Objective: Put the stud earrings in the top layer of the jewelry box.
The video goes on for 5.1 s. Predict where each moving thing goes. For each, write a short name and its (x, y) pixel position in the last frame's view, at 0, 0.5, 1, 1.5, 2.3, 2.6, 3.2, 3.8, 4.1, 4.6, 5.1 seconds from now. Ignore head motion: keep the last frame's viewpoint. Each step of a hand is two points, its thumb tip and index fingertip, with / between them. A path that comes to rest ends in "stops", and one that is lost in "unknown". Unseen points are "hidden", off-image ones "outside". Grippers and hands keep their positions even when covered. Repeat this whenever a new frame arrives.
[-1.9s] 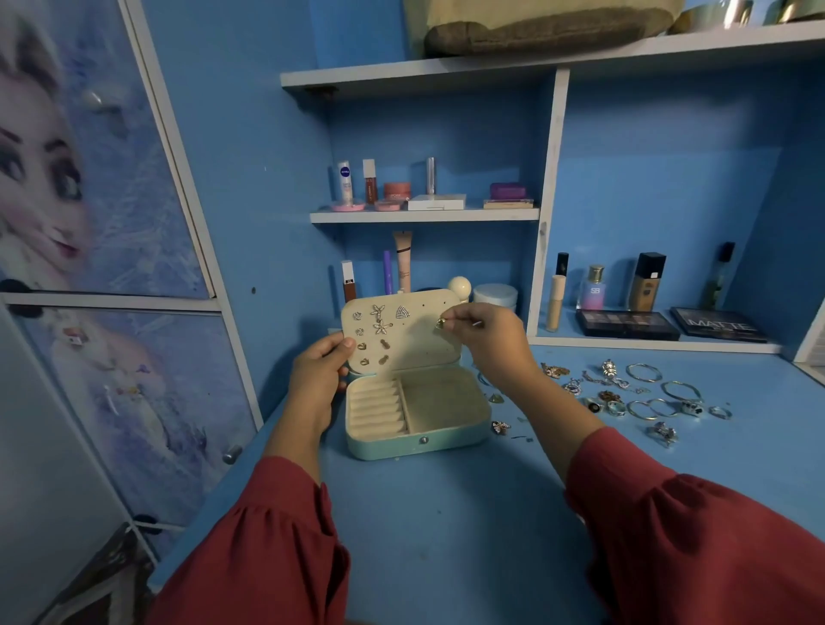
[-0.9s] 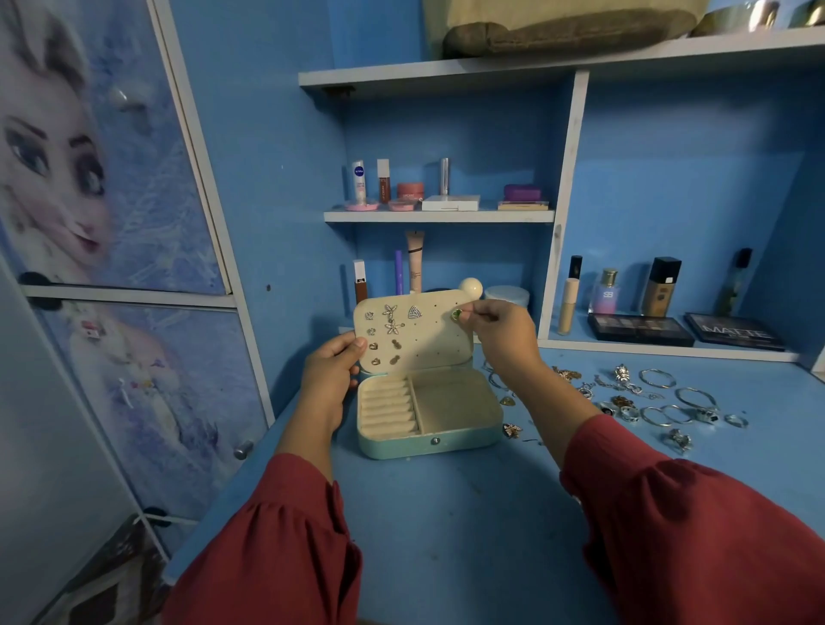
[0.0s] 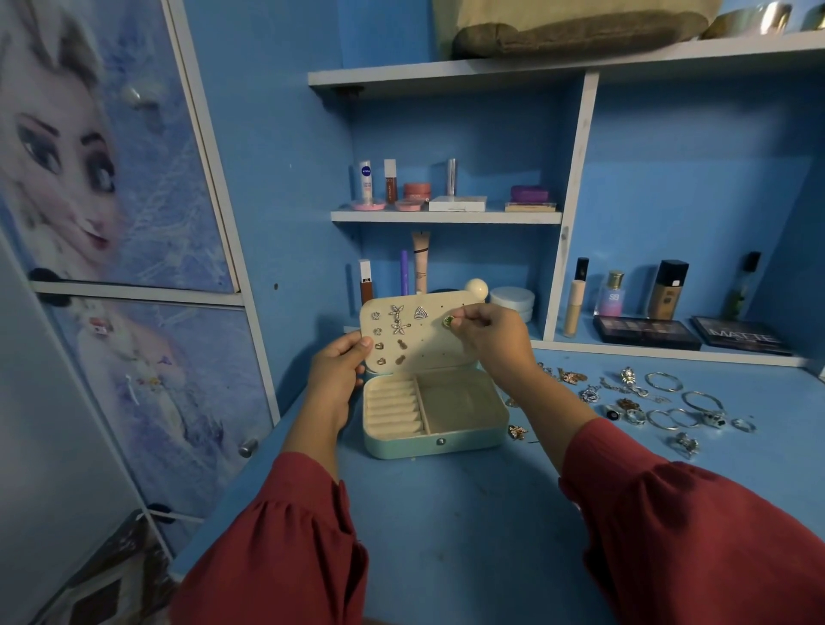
mint jewelry box with hinged earring panel: (427, 372) (426, 372) (427, 372) (428, 373) (427, 373) (427, 372) (427, 372) (427, 373) (427, 373) (427, 376) (446, 387)
left hand: (365, 341)/(368, 330) (366, 341)/(368, 330) (366, 341)/(368, 330) (365, 341)/(368, 331) (366, 341)/(368, 329) (366, 342)/(368, 331) (366, 341)/(370, 330) (367, 340)/(371, 330) (368, 341)/(372, 330) (365, 321)/(345, 298) (440, 345)/(447, 347)
right hand: (450, 317)/(450, 317) (445, 325)/(443, 323) (448, 329)/(446, 328) (447, 322)/(446, 321) (447, 308)/(446, 307) (445, 308)/(444, 308) (461, 312)/(460, 314) (448, 305)/(445, 304) (446, 303)/(447, 301) (452, 308)/(456, 298) (466, 358)/(468, 351)

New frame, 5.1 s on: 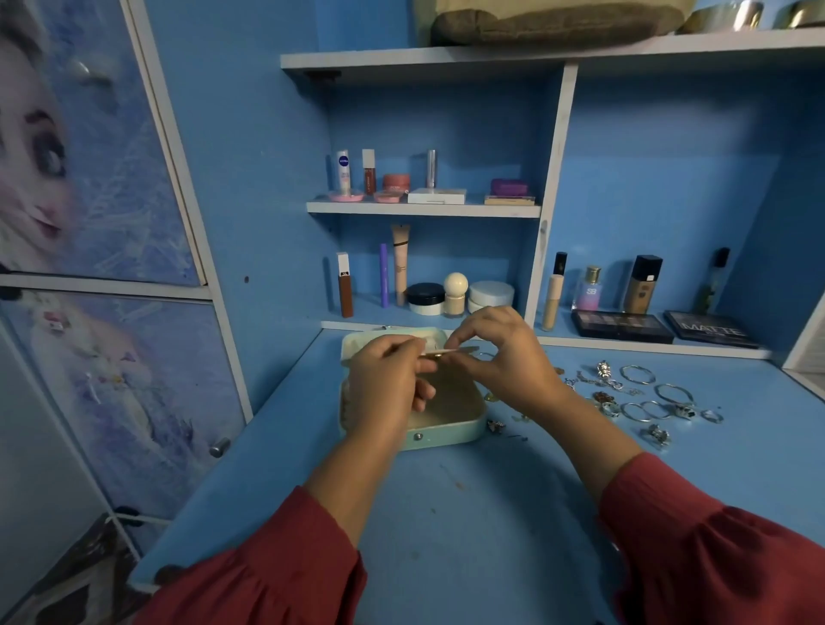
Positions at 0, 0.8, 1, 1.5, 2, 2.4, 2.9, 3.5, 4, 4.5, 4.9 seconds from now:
left hand: (418, 340)/(424, 342) (438, 394)/(431, 381) (437, 394)/(432, 381) (439, 395)/(433, 380) (441, 392)/(432, 380) (436, 387)/(430, 377) (436, 389)/(431, 380) (434, 395)/(430, 381) stops
right hand: (444, 353)/(446, 346) (512, 408)/(506, 408) (512, 410)/(507, 410) (515, 402)/(518, 406) (469, 357)/(469, 359) (438, 366)/(441, 352) (439, 372)/(435, 360) (438, 383)/(438, 385) stops

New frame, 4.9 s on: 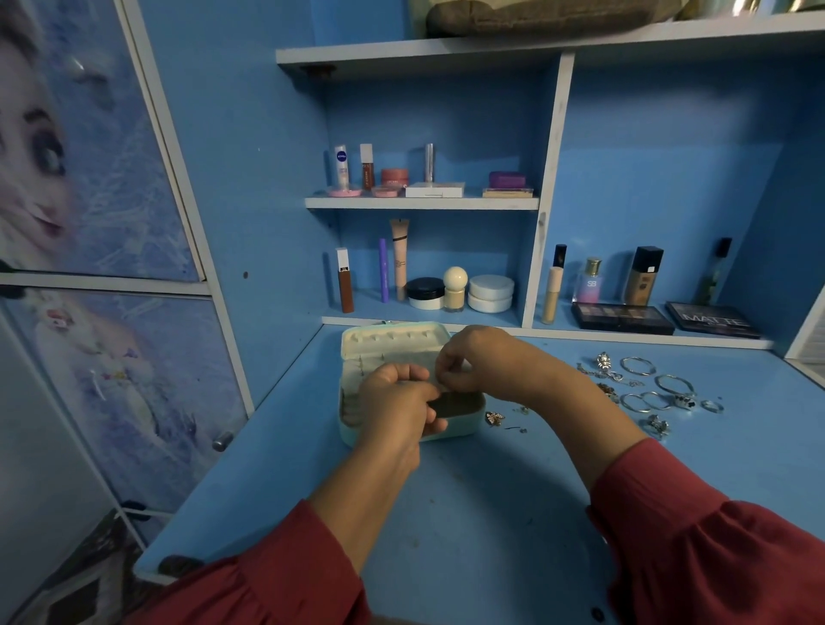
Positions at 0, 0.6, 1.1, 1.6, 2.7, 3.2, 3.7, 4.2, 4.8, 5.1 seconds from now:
left hand: (432, 390)/(430, 376) (434, 384)/(427, 374) (422, 335)/(386, 299) (353, 328)/(354, 321) (341, 332)/(344, 317) (342, 331)/(344, 317) (342, 332)/(344, 316) (345, 333)/(347, 320) stops
right hand: (438, 376)/(433, 374) (442, 366)/(434, 369) (473, 338)/(463, 326) (472, 342)/(458, 314) (497, 390)/(488, 388) (500, 384)/(493, 383) (499, 365)/(504, 375) (438, 332)/(431, 330) (426, 328)/(424, 325) (424, 314)/(424, 312)

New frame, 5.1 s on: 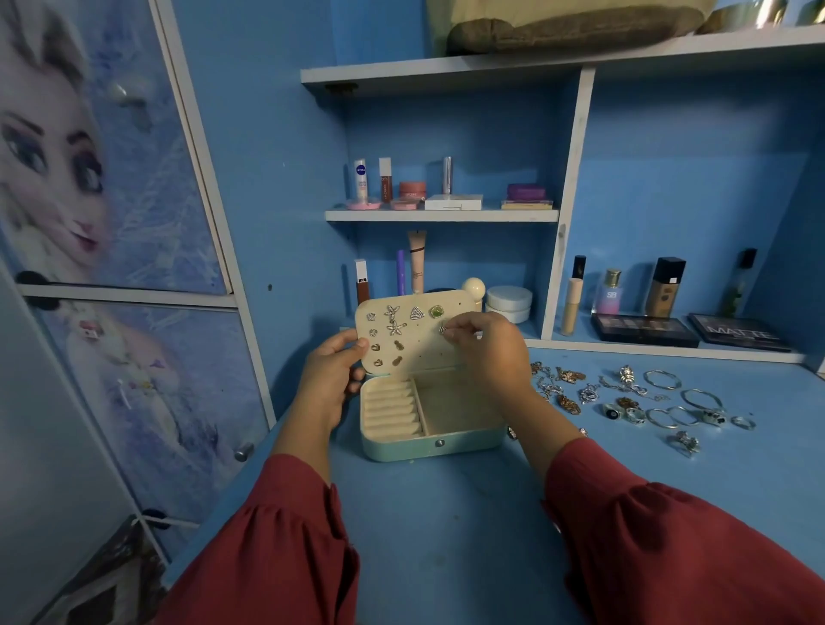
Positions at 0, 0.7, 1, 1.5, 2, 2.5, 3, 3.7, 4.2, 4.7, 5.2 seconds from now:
mint jewelry box with hinged earring panel: (424, 374) (423, 374) (424, 375) (434, 384) (442, 387) stops
left hand: (365, 343)/(368, 332) (365, 347)/(373, 336) (362, 336)/(366, 326) (416, 320)/(403, 291) (423, 331)/(421, 326) (437, 383)/(438, 356) (437, 395)/(438, 363) stops
right hand: (444, 326)/(443, 324) (443, 324)/(474, 307) (446, 325)/(476, 297) (451, 338)/(476, 321) (457, 354)/(482, 346) (479, 384)/(475, 361) (528, 409)/(519, 405) (544, 424)/(546, 417) (540, 426)/(535, 420) (539, 439)/(540, 433) (537, 422)/(533, 415)

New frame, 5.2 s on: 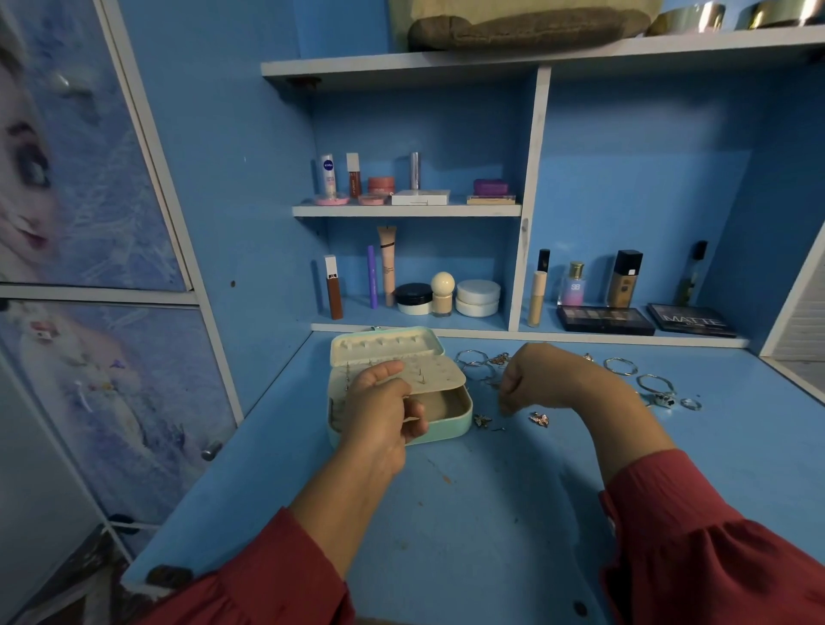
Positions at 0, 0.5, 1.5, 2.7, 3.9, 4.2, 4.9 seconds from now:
tiny earring back: hidden hidden (475, 343) (421, 368) (421, 368) (420, 367) hidden
right hand: (501, 411)/(498, 403) (499, 400)/(511, 401) (474, 348)/(480, 336) (418, 370)/(419, 354) (419, 362)/(417, 346) (420, 364)/(416, 347) (420, 365)/(416, 370)

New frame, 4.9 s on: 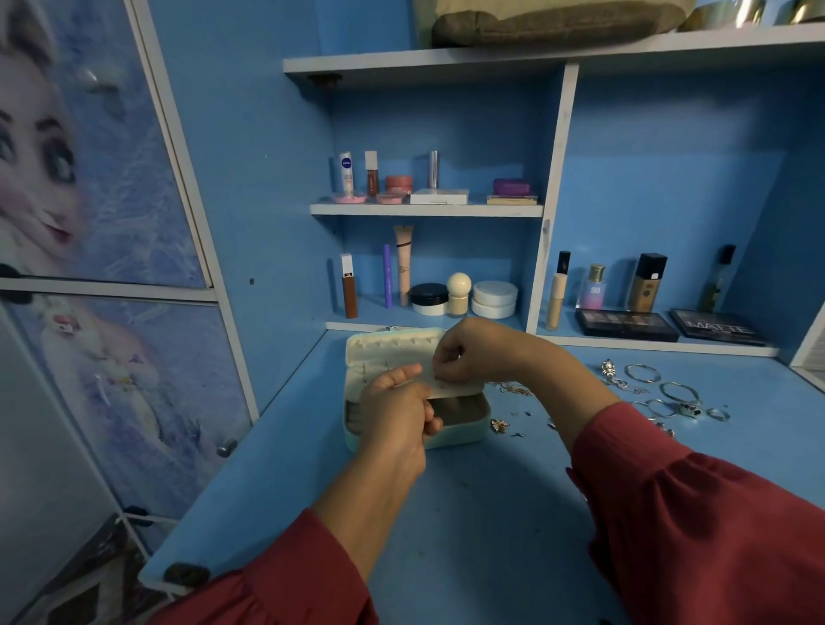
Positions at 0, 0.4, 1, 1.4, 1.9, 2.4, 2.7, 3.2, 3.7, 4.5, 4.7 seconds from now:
mint jewelry box with hinged earring panel: (419, 380) (419, 381) (423, 383) (414, 371) (410, 368) stops
gold ornate stud earring: (499, 425) (499, 425) (499, 425) (499, 425) (499, 425) (500, 428) hidden hidden hidden (503, 368) (507, 371)
left hand: (425, 395)/(422, 366) (424, 400)/(423, 368) (410, 322)/(408, 316) (341, 290)/(340, 288) (344, 334)/(357, 329) (344, 333)/(352, 324) stops
right hand: (437, 368)/(433, 372) (438, 367)/(434, 371) (488, 349)/(464, 336) (468, 326)/(457, 319) (489, 350)/(481, 346) (494, 428)/(491, 419) (498, 423)/(495, 417) (503, 418)/(512, 422) (491, 415)/(501, 414) (509, 375)/(505, 375) (510, 376)/(507, 369)

